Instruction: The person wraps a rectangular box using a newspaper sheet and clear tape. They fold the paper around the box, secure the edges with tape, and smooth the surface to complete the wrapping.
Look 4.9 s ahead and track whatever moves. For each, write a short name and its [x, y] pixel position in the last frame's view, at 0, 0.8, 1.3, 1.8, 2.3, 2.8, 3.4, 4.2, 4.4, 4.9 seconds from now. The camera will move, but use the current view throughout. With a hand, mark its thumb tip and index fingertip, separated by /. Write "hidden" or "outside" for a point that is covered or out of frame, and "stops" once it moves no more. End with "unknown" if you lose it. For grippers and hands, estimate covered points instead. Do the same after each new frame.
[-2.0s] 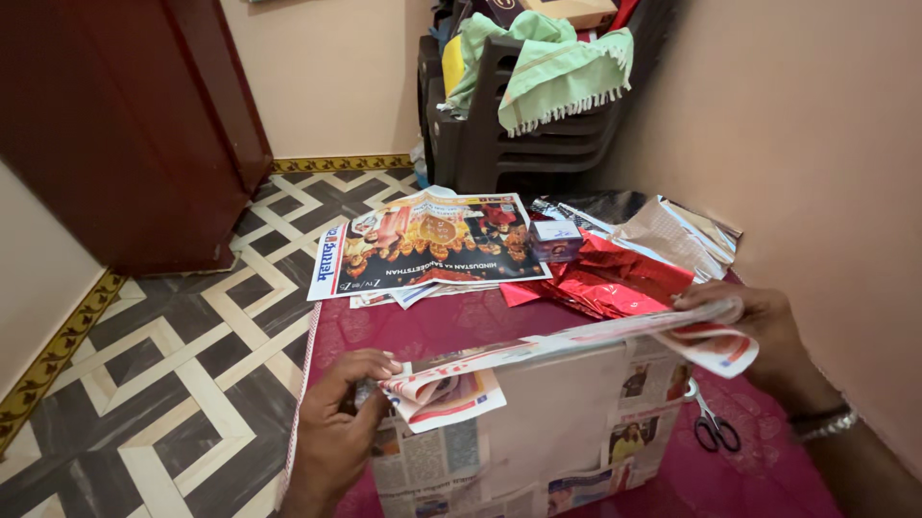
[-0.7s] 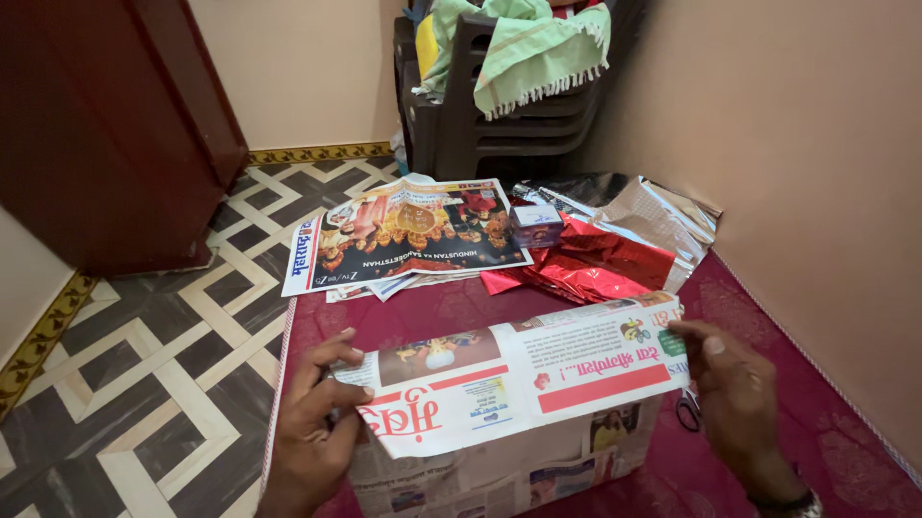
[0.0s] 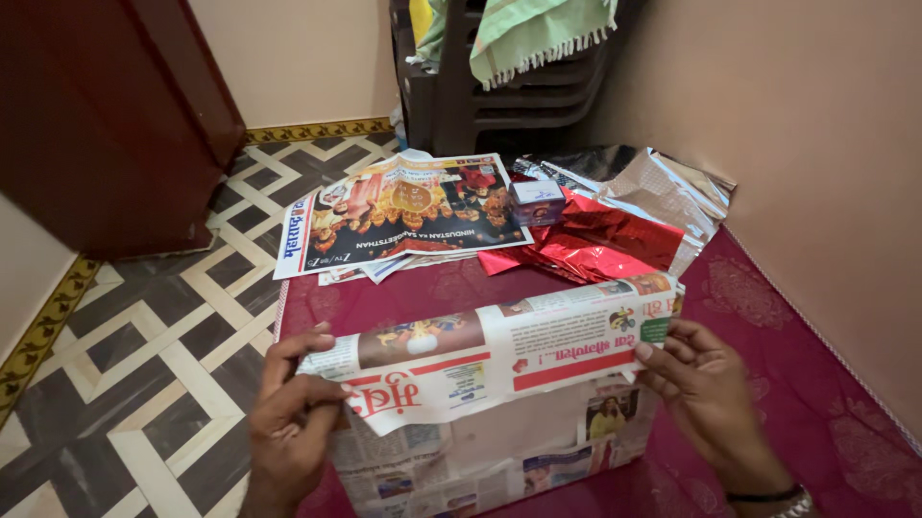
newspaper-wrapped flat box: [493, 410] [502, 402] [490, 404] [494, 403] [493, 399] [495, 403] [496, 400] [491, 453] stops
left hand: [336, 398]/[346, 399] [351, 385]/[287, 373] [380, 392]/[370, 383] [371, 397]/[369, 402] [364, 388]/[293, 396] [371, 390]/[363, 372] [371, 384]/[365, 370] [394, 416]/[347, 413] [396, 412]/[347, 373] [576, 425]/[538, 370]
right hand: [650, 348]/[653, 324] [644, 352]/[657, 329] [632, 350]/[644, 324] [628, 356]/[641, 335] [627, 356]/[639, 333] [623, 352]/[666, 324] [631, 346]/[634, 342] [572, 392]/[608, 371] [572, 391]/[602, 367] [572, 393]/[593, 363]

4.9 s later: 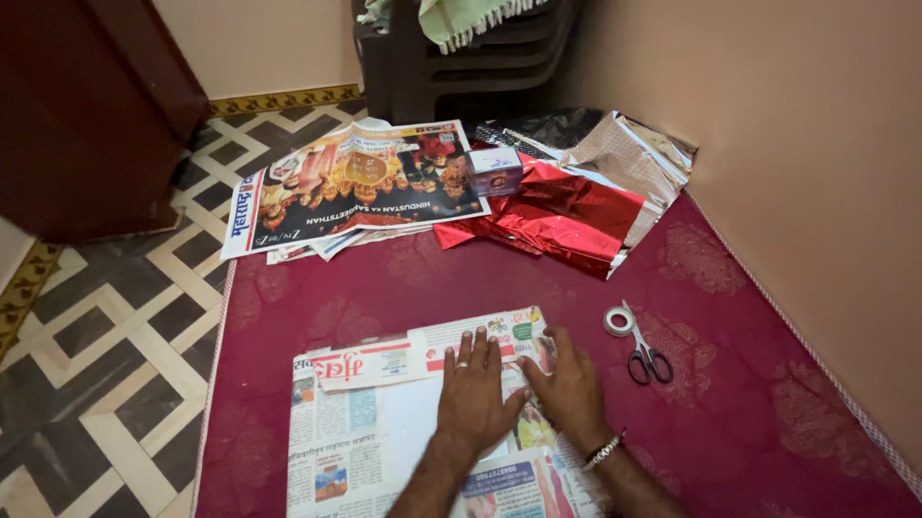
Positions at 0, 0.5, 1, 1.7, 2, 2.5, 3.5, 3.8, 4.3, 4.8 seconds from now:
roll of clear tape: [618, 321] [618, 321] [618, 321] [618, 321] [618, 321] [606, 316] [566, 327] [539, 350] stops
left hand: [525, 392]/[490, 338] [524, 380]/[506, 350] [515, 362]/[514, 348] [509, 370]/[512, 353] [512, 374]/[512, 353] [513, 374]/[511, 354] [528, 378]/[509, 340] [541, 385]/[515, 333] stops
right hand: [523, 360]/[545, 330] [533, 350]/[535, 337] [537, 359]/[530, 348] [651, 336]/[650, 326] [626, 329]/[629, 315] [623, 322]/[624, 317] [584, 330]/[572, 328] [555, 345]/[542, 352] [542, 366]/[535, 358] [542, 369]/[535, 364]

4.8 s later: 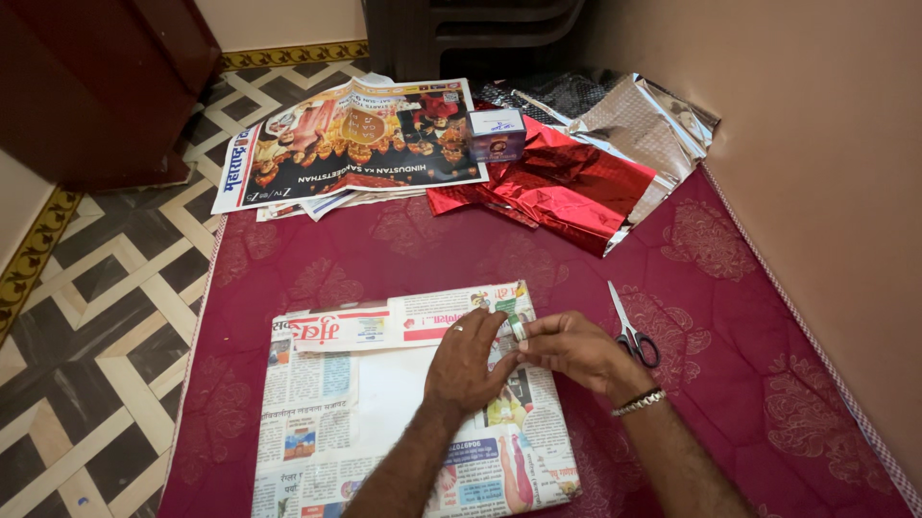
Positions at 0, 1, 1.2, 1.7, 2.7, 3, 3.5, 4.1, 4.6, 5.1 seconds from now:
left hand: [518, 357]/[500, 313] [516, 355]/[507, 322] [508, 346]/[503, 333] [509, 346]/[499, 324] [492, 345]/[488, 303] [488, 330]/[486, 322] stops
right hand: [524, 344]/[518, 339] [521, 322]/[521, 351] [526, 319]/[525, 341] [532, 328]/[526, 300] [522, 324]/[501, 336] [518, 321]/[506, 348] [519, 324]/[500, 347] [512, 321]/[508, 351] stops

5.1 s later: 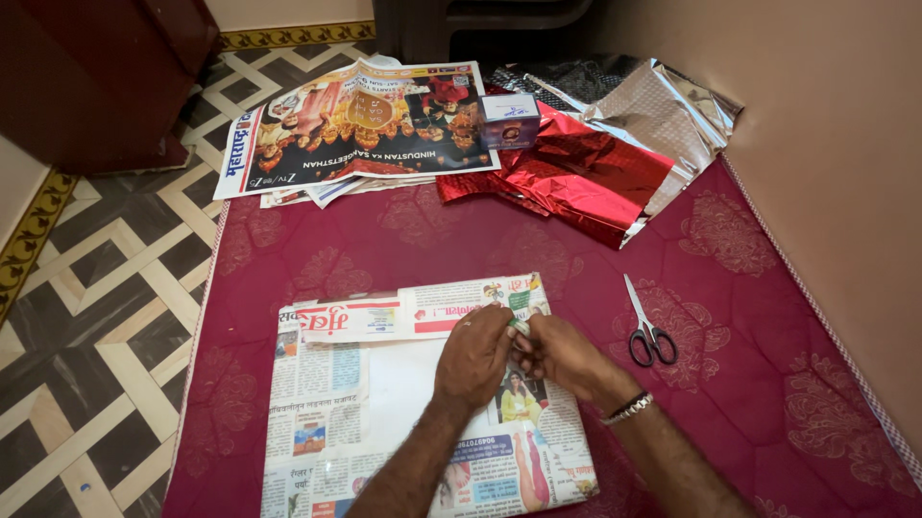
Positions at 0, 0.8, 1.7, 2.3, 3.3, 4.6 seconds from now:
right hand: [530, 322]/[530, 349] [537, 320]/[523, 352] [534, 310]/[525, 343] [526, 323]/[522, 341] [534, 328]/[525, 310] [537, 319]/[538, 324]

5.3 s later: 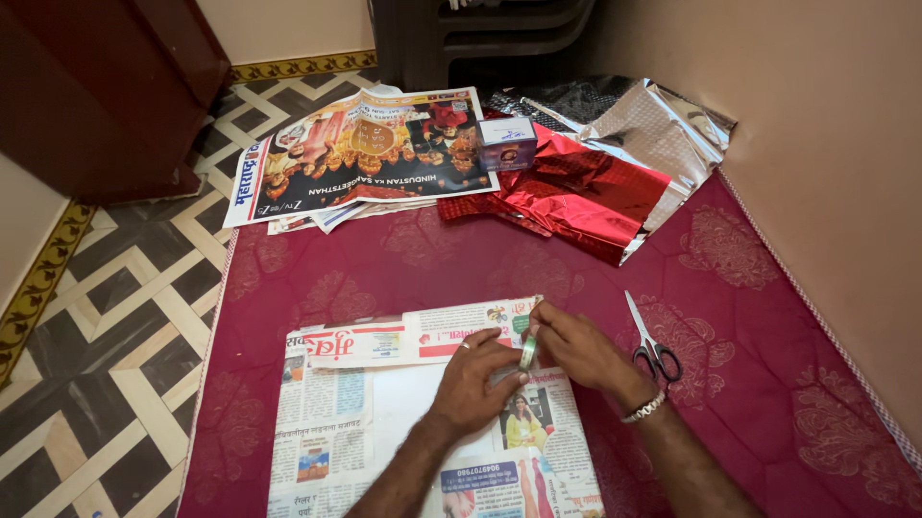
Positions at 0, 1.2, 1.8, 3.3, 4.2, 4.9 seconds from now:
roll of clear tape: [527, 353] [535, 361] [533, 368] [528, 392] [540, 410] [538, 410]
left hand: [523, 382]/[520, 360] [557, 416]/[533, 363] [548, 419]/[531, 373] [549, 371]/[535, 409] [539, 368]/[548, 400] [541, 378]/[550, 396]
right hand: [538, 327]/[536, 329] [527, 329]/[526, 322] [524, 330]/[523, 327] [521, 340]/[521, 328] [528, 363]/[518, 328] [648, 343]/[654, 331]

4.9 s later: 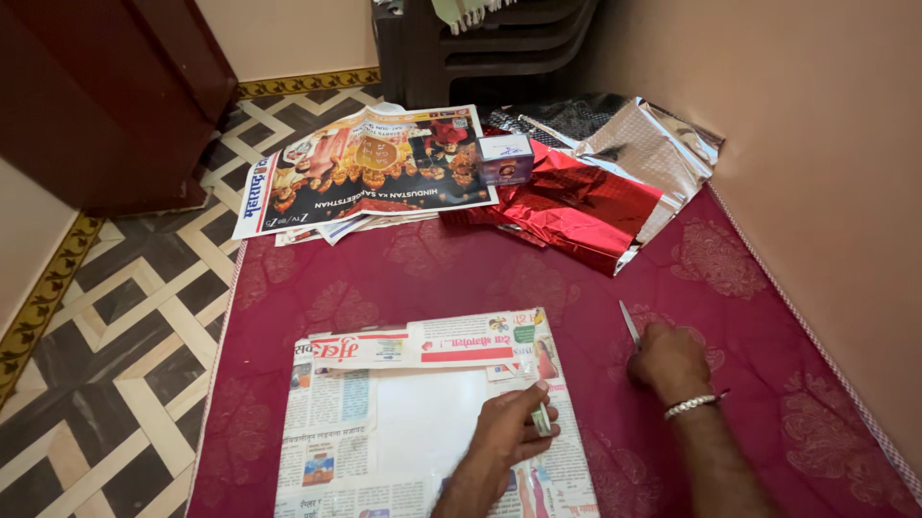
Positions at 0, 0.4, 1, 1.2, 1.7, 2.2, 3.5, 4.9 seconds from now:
roll of clear tape: [540, 417] [537, 417] [528, 409] [528, 412] [526, 409] [525, 408] [527, 416] [320, 397]
black-handled scissors: [640, 345] [641, 344] [597, 355] [589, 364] [577, 361] [564, 364] [558, 372] [590, 366]
left hand: [543, 386]/[552, 404] [535, 387]/[545, 399] [524, 382]/[533, 392] [525, 387]/[533, 397] [522, 382]/[528, 393] [525, 384]/[533, 393] [533, 393]/[538, 401] [326, 370]/[337, 373]
right hand: [648, 352]/[653, 340] [643, 351]/[653, 337] [628, 381]/[605, 368] [613, 370]/[590, 369] [603, 357]/[581, 359] [584, 363]/[559, 359] [575, 369]/[554, 366] [358, 400]/[367, 342]

